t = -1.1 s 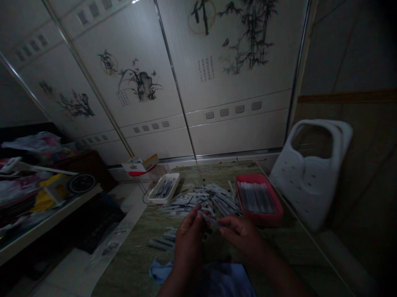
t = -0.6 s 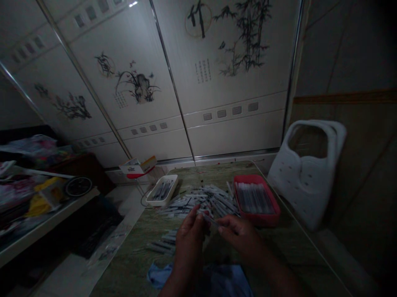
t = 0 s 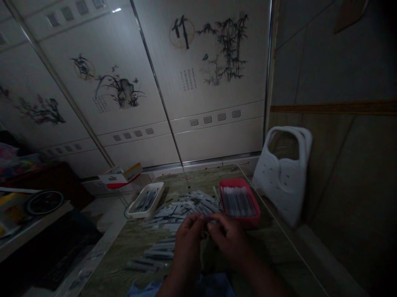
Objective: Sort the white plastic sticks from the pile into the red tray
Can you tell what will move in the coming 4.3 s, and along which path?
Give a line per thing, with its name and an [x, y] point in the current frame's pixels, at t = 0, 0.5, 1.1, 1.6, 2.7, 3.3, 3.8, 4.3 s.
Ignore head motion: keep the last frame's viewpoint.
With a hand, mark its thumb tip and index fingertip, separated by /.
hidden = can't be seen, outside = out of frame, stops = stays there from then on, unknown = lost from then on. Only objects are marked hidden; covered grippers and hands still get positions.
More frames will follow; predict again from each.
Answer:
translucent white pen: [208, 219] [233, 186] [244, 190] hidden hidden hidden hidden hidden
left hand: [205, 217]/[204, 220] [240, 195]/[240, 197] [244, 196]/[245, 192] [196, 211]/[194, 209] [194, 243]/[197, 240] [191, 242]/[194, 239] [170, 241]/[171, 236] [180, 243]/[184, 241]
right hand: [210, 224]/[206, 220] [281, 199]/[273, 204] [279, 198]/[271, 201] [257, 199]/[253, 208] [221, 243]/[221, 245] [223, 239]/[223, 242] [222, 241]/[221, 242] [218, 237]/[218, 240]

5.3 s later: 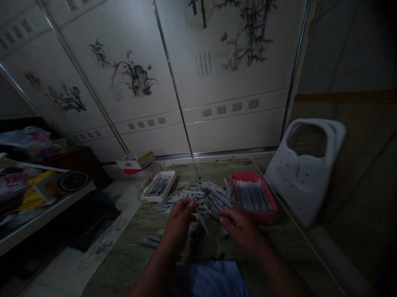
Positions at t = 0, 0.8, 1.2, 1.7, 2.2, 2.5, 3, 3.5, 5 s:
thin dark pen refill: hidden hidden hidden [195, 218] [196, 222] [201, 225] [190, 216] [187, 212] hidden
translucent white pen: hidden hidden hidden hidden [230, 204] [229, 200] [229, 207] [231, 198] [222, 214]
left hand: [194, 203]/[195, 205] [193, 222]/[195, 222] [193, 221]/[196, 221] [196, 221]/[194, 225] [198, 227]/[194, 232] [202, 229]/[199, 233] [194, 218]/[192, 217] [185, 210]/[183, 214] [201, 215]/[197, 217]
right hand: [221, 218]/[218, 219] [225, 216]/[223, 215] [224, 215]/[224, 216] [225, 214]/[222, 211] [231, 213]/[229, 207] [233, 211]/[229, 200] [231, 217]/[226, 209] [230, 210]/[230, 213] [223, 215]/[221, 209]

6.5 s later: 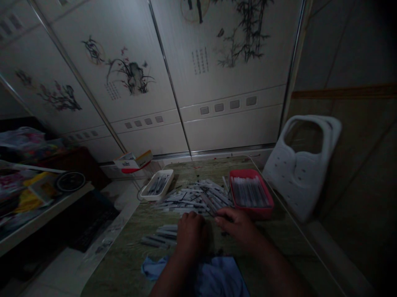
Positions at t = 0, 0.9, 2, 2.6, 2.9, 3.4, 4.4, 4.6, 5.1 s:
translucent white pen: [214, 211] [213, 226] [210, 225] [210, 223] [211, 222] [205, 218] stops
left hand: [205, 226]/[205, 228] [188, 212]/[184, 208] [189, 214]/[189, 211] [189, 211]/[189, 210] [190, 212]/[190, 210] [187, 210]/[189, 211] [188, 210]/[190, 215] [187, 209]/[191, 207] [187, 209]/[189, 210]
right hand: [216, 219]/[213, 218] [215, 230]/[212, 234] [215, 230]/[211, 232] [215, 229]/[212, 231] [215, 226]/[212, 229] [214, 226]/[212, 224] [214, 220]/[217, 232] [214, 219]/[217, 232] [215, 219]/[214, 228]

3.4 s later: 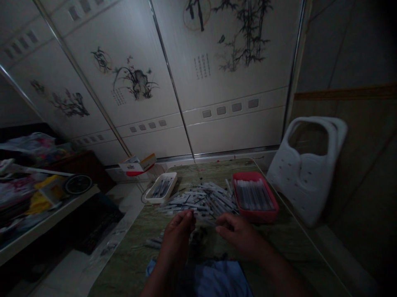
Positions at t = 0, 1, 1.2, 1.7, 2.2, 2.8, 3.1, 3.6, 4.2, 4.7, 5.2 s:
translucent white pen: [208, 221] [209, 220] [209, 220] [208, 221] [208, 221] [209, 219] [210, 220] [210, 224] [210, 229] [227, 215] [229, 214]
left hand: [191, 213]/[193, 214] [192, 213]/[194, 218] [191, 212]/[195, 210] [191, 211]/[193, 213] [190, 211]/[195, 213] [193, 214]/[196, 212] [193, 214]/[196, 211] [194, 216]/[197, 211] [198, 217]/[202, 214] [192, 217]/[193, 216] [188, 221]/[189, 221]
right hand: [218, 229]/[216, 227] [218, 223]/[221, 236] [218, 222]/[221, 235] [218, 222]/[218, 231] [219, 221]/[217, 224] [218, 224]/[218, 226] [217, 226]/[220, 231] [215, 232]/[217, 234] [218, 235]/[218, 247] [225, 216]/[229, 223] [226, 214]/[228, 216]

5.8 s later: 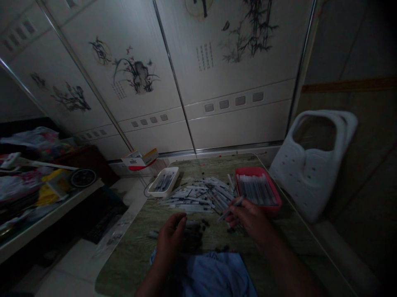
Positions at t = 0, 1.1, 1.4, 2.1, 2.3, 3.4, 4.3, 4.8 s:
left hand: [187, 219]/[186, 216] [203, 206]/[204, 195] [204, 216]/[205, 208] [185, 223]/[189, 216] [192, 219]/[196, 213] [199, 199]/[199, 197] [206, 204]/[204, 204] [206, 203]/[206, 204]
right hand: [231, 207]/[231, 208] [232, 204]/[232, 206] [232, 205]/[232, 208] [231, 205]/[232, 208] [231, 205]/[232, 207] [231, 200]/[232, 203] [226, 202]/[224, 203] [226, 206]/[223, 208]

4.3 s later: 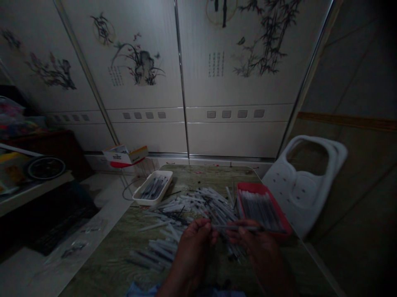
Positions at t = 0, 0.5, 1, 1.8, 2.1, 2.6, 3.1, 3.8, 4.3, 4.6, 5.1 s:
translucent white pen: [236, 228] [237, 234] [237, 236] [238, 236] [228, 226] [228, 222] hidden hidden hidden hidden hidden
left hand: [212, 225]/[207, 223] [213, 224]/[210, 224] [214, 226]/[212, 226] [213, 226]/[212, 226] [208, 221]/[205, 220] [208, 220]/[205, 219] [207, 217]/[202, 210] [203, 217]/[202, 213] [177, 210]/[175, 206] [171, 207]/[168, 204] [191, 223]/[192, 219]
right hand: [240, 226]/[234, 226] [238, 231]/[231, 231] [239, 232]/[233, 235] [237, 232]/[232, 233] [244, 227]/[241, 223] [248, 224]/[243, 220] [253, 231]/[253, 234] [283, 220]/[282, 214] [283, 223]/[281, 215] [281, 224]/[280, 216] [247, 232]/[244, 229]

